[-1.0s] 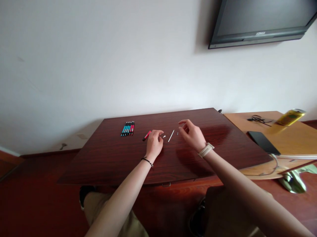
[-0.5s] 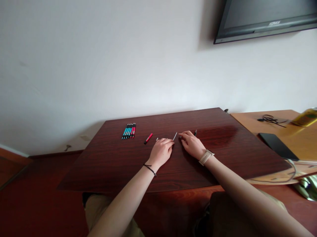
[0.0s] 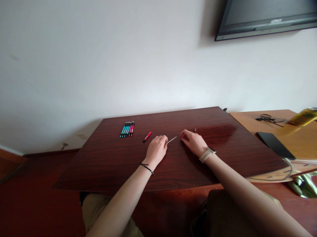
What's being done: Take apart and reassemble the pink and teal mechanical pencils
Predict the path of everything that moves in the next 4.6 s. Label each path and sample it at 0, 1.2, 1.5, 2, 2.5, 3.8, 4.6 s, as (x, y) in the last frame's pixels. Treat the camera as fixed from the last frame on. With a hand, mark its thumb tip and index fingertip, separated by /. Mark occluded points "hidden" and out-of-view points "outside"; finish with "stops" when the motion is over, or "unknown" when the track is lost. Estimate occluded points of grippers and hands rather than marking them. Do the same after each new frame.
thin white pen refill: (171, 140) (173, 143) (173, 143) (174, 142) (173, 142) (181, 134) (184, 134)
black pen grip with silver tip: (195, 131) (195, 131) (195, 131) (185, 139) (184, 140) (189, 134) (192, 135)
left hand: (165, 143)/(168, 144) (166, 143)/(169, 145) (166, 143)/(168, 146) (166, 143)/(167, 146) (167, 143)/(167, 146) (160, 139)/(164, 136) (157, 139)/(161, 139)
right hand: (184, 139)/(182, 138) (184, 136)/(180, 131) (193, 130)/(194, 127) (189, 139)/(187, 138) (188, 141)/(186, 140) (192, 135)/(190, 134) (189, 135)/(186, 131)

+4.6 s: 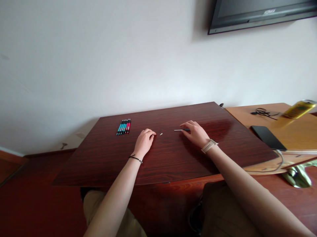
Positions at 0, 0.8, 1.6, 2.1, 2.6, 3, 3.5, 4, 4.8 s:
pink pen barrel: (143, 134) (143, 134) (143, 134) (143, 134) (143, 134) (143, 134) (143, 134) (146, 131) (159, 133)
small white clicker piece: (161, 134) (161, 134) (163, 136) (163, 137) (163, 139) (163, 139) (163, 136) (164, 133) (166, 130)
left hand: (153, 135)/(157, 136) (158, 136)/(161, 133) (161, 137)/(163, 135) (162, 139)/(164, 135) (160, 139)/(163, 135) (161, 140)/(164, 136) (162, 137)/(162, 133) (151, 132)/(151, 129) (160, 135)/(161, 132)
right hand: (184, 130)/(181, 127) (166, 139)/(160, 130) (167, 138)/(162, 131) (168, 137)/(163, 132) (165, 138)/(164, 139) (166, 138)/(165, 138) (164, 137)/(164, 137) (165, 133)/(165, 132) (167, 129)/(168, 127)

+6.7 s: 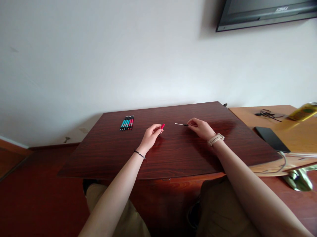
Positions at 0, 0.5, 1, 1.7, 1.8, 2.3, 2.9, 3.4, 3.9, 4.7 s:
pink pen barrel: (160, 128) (162, 129) (164, 132) (166, 133) (166, 133) (166, 134) (164, 133) (164, 131) (166, 127) (164, 127)
thin white pen refill: (180, 124) (172, 126) hidden hidden hidden hidden hidden hidden hidden hidden
black pen grip with silver tip: (187, 126) (180, 125) (176, 129) (176, 130) (176, 131) (175, 132) (173, 132) (174, 130) (177, 125) (175, 126)
left hand: (162, 129)/(163, 127) (163, 130)/(165, 128) (166, 133)/(170, 131) (166, 134)/(169, 132) (167, 134)/(170, 133) (167, 134)/(170, 133) (165, 134)/(168, 133) (165, 133)/(166, 130) (157, 126)/(159, 126) (157, 128)/(157, 127)
right hand: (189, 126)/(188, 125) (183, 126)/(181, 125) (179, 129)/(176, 129) (177, 131)/(175, 131) (177, 131)/(175, 131) (177, 132)/(175, 131) (174, 131)/(173, 132) (175, 131)/(175, 130) (178, 127)/(178, 125) (177, 129)/(177, 124)

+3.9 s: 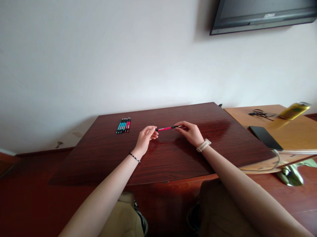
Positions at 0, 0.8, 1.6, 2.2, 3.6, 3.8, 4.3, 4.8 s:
left hand: (155, 128)/(157, 129) (155, 131)/(155, 129) (157, 132)/(157, 131) (158, 133)/(158, 131) (156, 132)/(158, 130) (159, 134)/(160, 132) (159, 134)/(161, 138) (156, 131)/(158, 138)

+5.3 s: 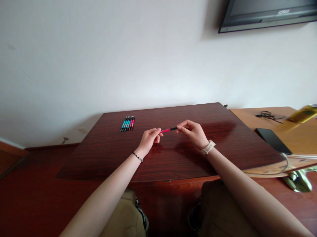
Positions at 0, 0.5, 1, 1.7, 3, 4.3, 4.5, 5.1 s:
pink pen barrel: (164, 131) (164, 130) (159, 128) (144, 128) (167, 133) hidden hidden (163, 134)
black pen grip with silver tip: (174, 128) (174, 129) (169, 127) (149, 133) (172, 133) (161, 131) (157, 131) (143, 130)
left hand: (160, 128)/(162, 137) (158, 127)/(162, 135) (155, 126)/(155, 133) (141, 119)/(141, 127) (164, 136)/(168, 134) (177, 150)/(174, 150) (175, 146)/(172, 146) (170, 137)/(162, 137)
right hand: (178, 127)/(179, 129) (178, 128)/(178, 129) (178, 129)/(178, 128) (183, 122)/(183, 123) (176, 126)/(177, 127) (175, 129)/(175, 130) (174, 130)/(175, 130) (170, 135)/(172, 134)

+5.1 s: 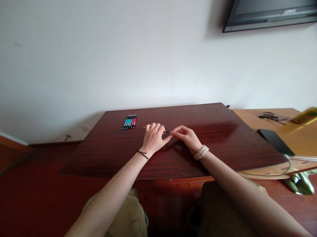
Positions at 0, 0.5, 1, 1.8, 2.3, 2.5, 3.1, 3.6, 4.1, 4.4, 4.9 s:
pink pen barrel: (165, 132) (165, 133) (165, 134) (165, 133) (165, 134) (165, 133) (166, 131) (166, 130) (167, 133) (155, 120) (155, 123)
black pen grip with silver tip: (146, 128) (145, 127) (146, 126) (145, 126) (146, 126) (145, 126) (146, 128) (146, 128) (147, 127) (154, 127) (166, 125)
left hand: (172, 135)/(164, 135) (171, 136)/(164, 136) (169, 136)/(164, 135) (170, 134)/(164, 135) (169, 135)/(165, 136) (169, 134)/(165, 135) (171, 133)/(165, 134) (171, 133)/(165, 133) (171, 135)/(166, 135) (158, 118)/(160, 127) (155, 118)/(154, 120)
right hand: (173, 134)/(175, 132) (172, 134)/(173, 134) (171, 136)/(172, 135) (172, 135)/(172, 134) (171, 135)/(172, 134) (172, 134)/(172, 133) (173, 132)/(173, 131) (173, 133)/(174, 131) (177, 128)/(175, 127) stops

